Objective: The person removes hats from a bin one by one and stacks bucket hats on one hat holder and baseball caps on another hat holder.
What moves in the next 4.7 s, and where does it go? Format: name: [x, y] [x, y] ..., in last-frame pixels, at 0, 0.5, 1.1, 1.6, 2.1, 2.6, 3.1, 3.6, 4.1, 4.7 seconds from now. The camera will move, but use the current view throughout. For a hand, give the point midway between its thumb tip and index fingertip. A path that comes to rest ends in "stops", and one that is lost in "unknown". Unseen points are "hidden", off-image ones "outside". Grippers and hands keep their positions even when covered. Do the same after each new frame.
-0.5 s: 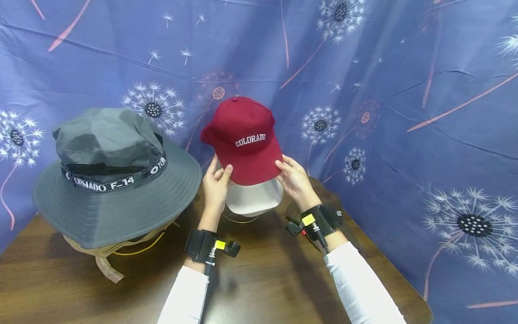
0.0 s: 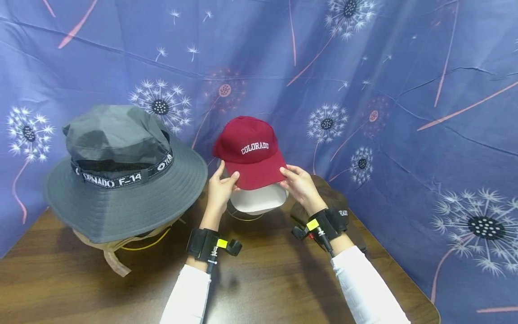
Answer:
red baseball cap: [251, 152] [252, 162] [252, 166] [252, 167] [252, 155] [253, 161] [253, 166] stops
left hand: [234, 167] [236, 179] [236, 180] [237, 180] [235, 170] [236, 177] [237, 179] [236, 180] [239, 180] [310, 202]
right hand: [287, 167] [287, 178] [287, 182] [290, 185] [288, 178] [286, 184] [289, 188] [291, 191] [295, 193] [332, 196]

